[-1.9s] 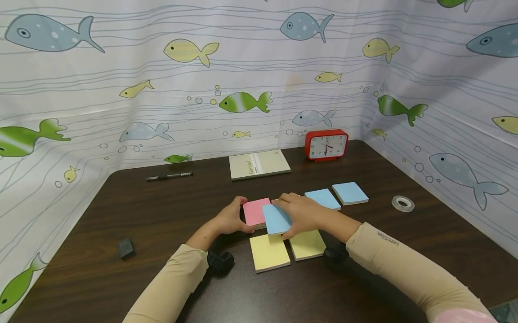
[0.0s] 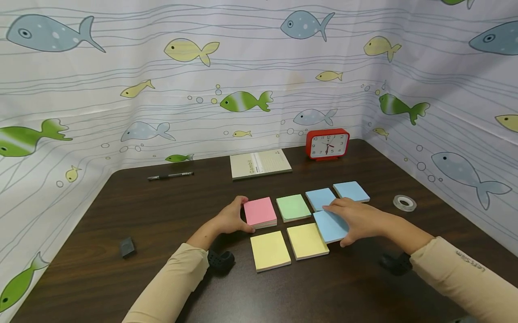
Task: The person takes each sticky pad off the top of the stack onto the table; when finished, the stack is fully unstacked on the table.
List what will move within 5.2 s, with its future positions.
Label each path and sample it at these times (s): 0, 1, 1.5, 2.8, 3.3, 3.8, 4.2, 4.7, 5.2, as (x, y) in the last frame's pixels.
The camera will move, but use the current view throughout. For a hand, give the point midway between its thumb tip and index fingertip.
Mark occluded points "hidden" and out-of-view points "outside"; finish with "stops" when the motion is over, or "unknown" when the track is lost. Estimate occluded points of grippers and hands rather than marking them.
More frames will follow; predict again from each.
blue sticky pad: (332, 225) (342, 230) (338, 225) stops
right hand: (328, 228) (334, 228) (320, 224) (269, 211) (257, 215) (255, 218) (256, 215) (261, 210) (264, 212)

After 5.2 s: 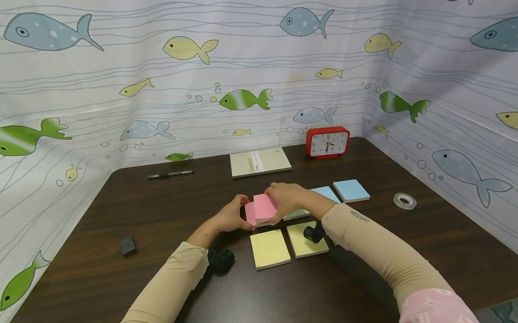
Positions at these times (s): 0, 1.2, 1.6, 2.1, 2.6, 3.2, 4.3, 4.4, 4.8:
pink sticky pad: (267, 206) (281, 210) (285, 212) (294, 211) (307, 213) (322, 213) (351, 215) (353, 215) (361, 216)
right hand: (264, 210) (279, 215) (283, 216) (292, 216) (304, 218) (320, 218) (349, 220) (350, 220) (360, 219)

